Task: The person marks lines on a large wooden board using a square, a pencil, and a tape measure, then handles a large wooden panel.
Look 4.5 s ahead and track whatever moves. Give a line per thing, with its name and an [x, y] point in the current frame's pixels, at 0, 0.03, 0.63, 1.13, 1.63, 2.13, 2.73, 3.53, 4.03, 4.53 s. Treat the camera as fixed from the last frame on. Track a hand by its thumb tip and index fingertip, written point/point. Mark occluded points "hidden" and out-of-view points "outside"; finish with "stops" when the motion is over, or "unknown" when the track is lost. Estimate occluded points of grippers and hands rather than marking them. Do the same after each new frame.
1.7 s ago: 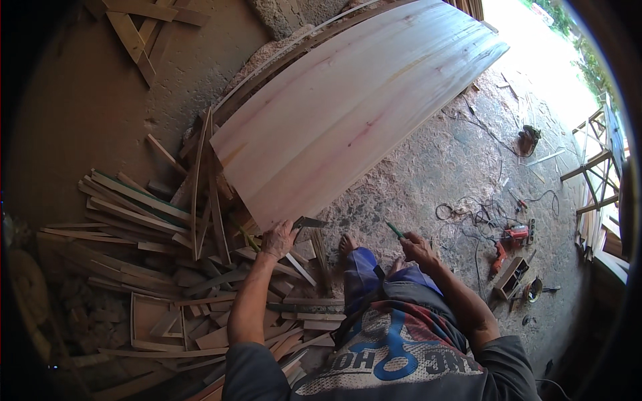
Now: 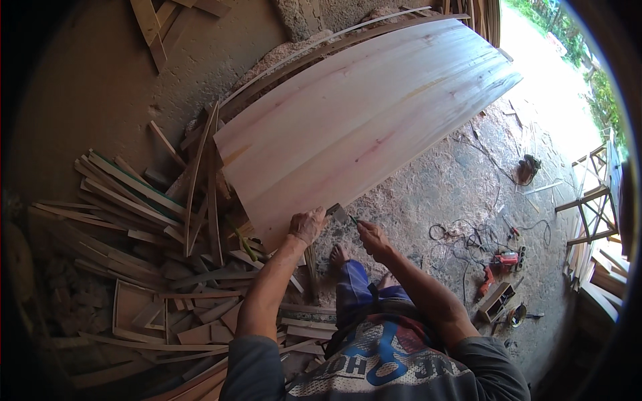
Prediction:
metal try square: [335, 211] [335, 211] [335, 210] [336, 210] [335, 211] [353, 198] [394, 169] stops
green pencil: [356, 222] [356, 222] [353, 218] [353, 218] [349, 214] [410, 243] [436, 251] [434, 218] [417, 184] [407, 173]
left hand: [329, 218]/[319, 214] [329, 218]/[319, 214] [328, 219]/[320, 213] [327, 219]/[320, 214] [325, 220]/[319, 215] [345, 204]/[337, 198] [387, 173]/[380, 168] stops
right hand: [359, 225]/[354, 224] [359, 225]/[354, 224] [357, 221]/[352, 220] [355, 220]/[351, 220] [354, 218]/[346, 217] [415, 246]/[407, 242] [440, 256]/[433, 253] [439, 221]/[431, 220] [421, 187]/[413, 187] [412, 175]/[405, 178]

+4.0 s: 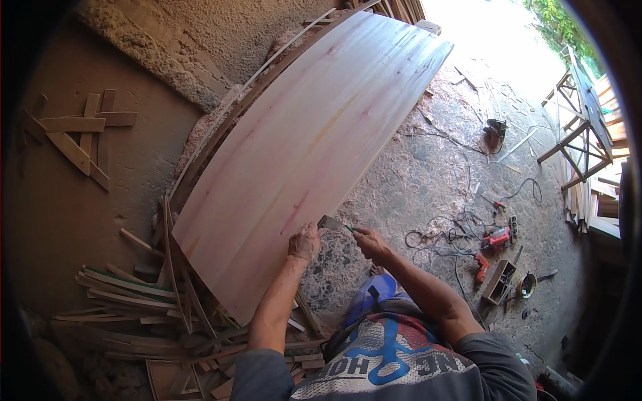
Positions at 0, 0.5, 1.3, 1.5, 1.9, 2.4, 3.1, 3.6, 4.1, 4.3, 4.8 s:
metal try square: [327, 222] [326, 223] [352, 188] [367, 166] [367, 164] [368, 166] [367, 166] [370, 166] [371, 166] [371, 167] [379, 138]
green pencil: [351, 230] [338, 223] [394, 215] [408, 203] [428, 186] [426, 179] [418, 176] [394, 169] [386, 164] [395, 145] [435, 134]
left hand: [321, 229]/[313, 228] [318, 232]/[313, 230] [346, 195]/[338, 192] [361, 174]/[353, 172] [364, 171]/[354, 171] [364, 171]/[355, 170] [364, 173]/[355, 171] [364, 174]/[357, 173] [363, 176]/[358, 174] [365, 177]/[358, 174] [361, 149]/[364, 155]
right hand: [354, 233]/[350, 231] [342, 224]/[338, 226] [400, 220]/[392, 218] [414, 207]/[406, 206] [435, 189]/[426, 189] [432, 181]/[424, 183] [423, 177]/[416, 179] [398, 169]/[392, 174] [388, 162]/[382, 167] [404, 147]/[393, 151] [443, 143]/[442, 146]

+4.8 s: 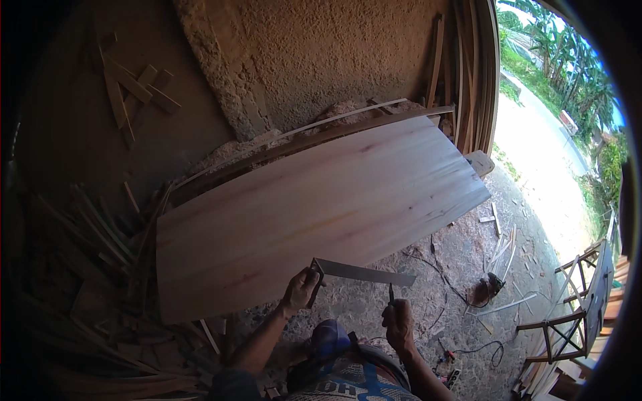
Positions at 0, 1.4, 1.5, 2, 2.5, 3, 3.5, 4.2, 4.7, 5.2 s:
metal try square: [341, 271] [282, 194] [284, 193] [284, 161] [278, 124] [283, 145] [295, 169] [271, 181] [260, 174] [285, 174]
green pencil: [391, 296] [461, 225] [461, 226] [470, 244] [405, 172] [329, 146] [333, 149] [342, 156] [342, 157] [332, 150]
left hand: [318, 272]/[320, 276] [291, 213]/[290, 212] [292, 211]/[291, 210] [282, 177]/[280, 176] [271, 128]/[264, 126] [278, 147]/[272, 149] [281, 175]/[289, 167] [256, 183]/[267, 177] [253, 175]/[259, 171] [269, 178]/[278, 172]
right hand: [392, 308]/[391, 309] [456, 219]/[446, 231] [456, 221]/[445, 234] [466, 242]/[462, 250] [404, 180]/[401, 181] [331, 153]/[328, 151] [331, 149]/[335, 151] [338, 155]/[340, 164] [338, 158]/[340, 165] [329, 152]/[333, 153]

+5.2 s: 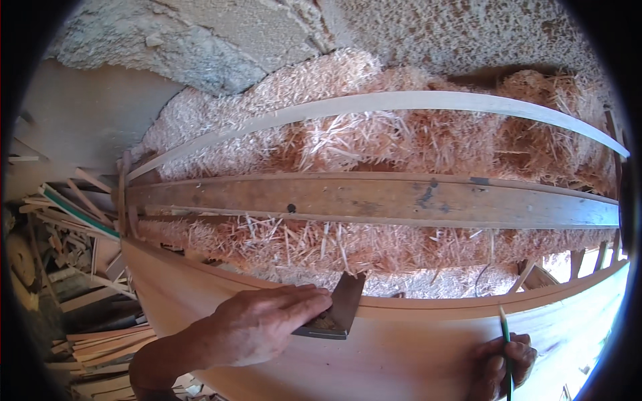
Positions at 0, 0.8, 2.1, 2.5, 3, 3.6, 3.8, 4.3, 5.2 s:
metal try square: [342, 311] [359, 314] [360, 310] [361, 309] [358, 308] [351, 309] [353, 314] [450, 316] [520, 305]
green pencil: [508, 351] [473, 256] [417, 253] [406, 255] [418, 270] [576, 266] [593, 294] [598, 288] [604, 282]
left hand: [285, 325]/[322, 299] [303, 329]/[344, 303] [308, 326]/[336, 302] [314, 325]/[337, 302] [310, 323]/[335, 300] [313, 320]/[344, 296] [306, 331]/[341, 304] [402, 345]/[442, 306] [487, 334]/[509, 304]
right hand: [497, 350]/[499, 359] [442, 263]/[444, 267] [397, 285]/[390, 270] [393, 285]/[385, 270] [392, 303]/[393, 298] [572, 250]/[562, 251] [598, 286]/[592, 274] [608, 291]/[600, 273] [615, 283]/[605, 268]

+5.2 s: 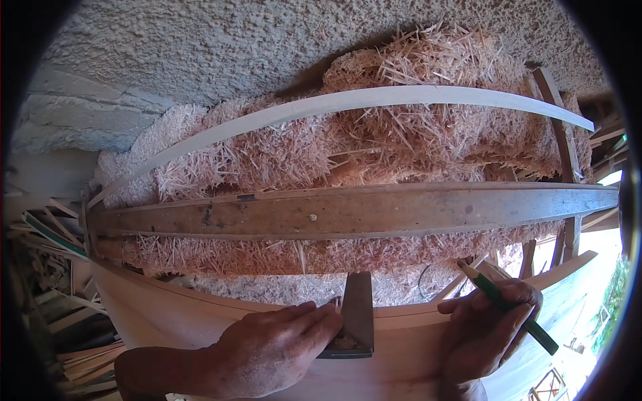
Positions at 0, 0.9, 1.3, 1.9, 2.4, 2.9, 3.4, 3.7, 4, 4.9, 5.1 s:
metal try square: [357, 323] [361, 323] [363, 322] [364, 319] [362, 321] [380, 316] [478, 290] [485, 298] [495, 298] [517, 290] [518, 288]
green pencil: [508, 307] [500, 304] [501, 302] [426, 286] [455, 346] [592, 276] [584, 271] [585, 275] stops
left hand: [306, 346]/[333, 319] [306, 349]/[342, 322] [311, 349]/[331, 325] [304, 360]/[310, 349] [310, 346]/[333, 321] [334, 345]/[362, 320] [444, 327]/[467, 296] [449, 337]/[476, 301] [461, 340]/[492, 294] [486, 328]/[507, 291] [488, 328]/[512, 289]
right hand: [531, 310]/[511, 285] [518, 305]/[491, 282] [513, 293]/[488, 282] [398, 304]/[398, 297] [422, 340]/[425, 350] [594, 261]/[587, 250] [588, 259]/[577, 251] [592, 264]/[580, 255] [596, 270]/[582, 260] [591, 272]/[580, 260] [590, 272]/[578, 261]

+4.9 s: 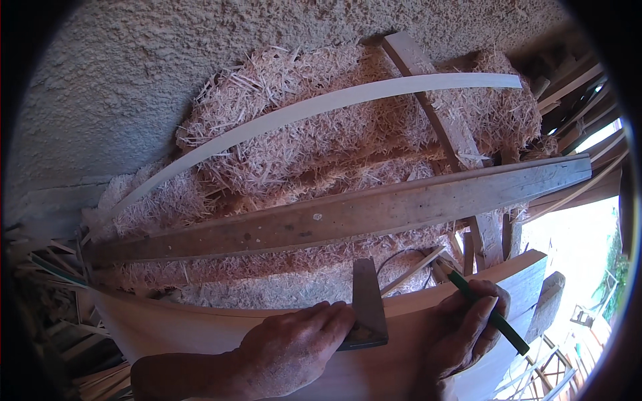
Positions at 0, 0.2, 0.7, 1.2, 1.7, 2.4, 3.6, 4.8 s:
metal try square: [368, 311] [374, 310] [379, 310] [380, 311] [370, 322] [369, 320] outside outside
green pencil: [483, 306] [483, 309] [480, 310] [480, 306] [421, 277] [472, 293] outside outside
left hand: [319, 345]/[344, 312] [319, 344]/[348, 311] [316, 341]/[350, 312] [315, 345]/[345, 312] [321, 337]/[343, 313] [323, 331]/[345, 306] outside outside
right hand: [494, 302]/[479, 280] [490, 302]/[474, 282] [484, 303]/[470, 283] [476, 299]/[462, 283] [400, 295]/[394, 280] [466, 277]/[443, 302] outside outside

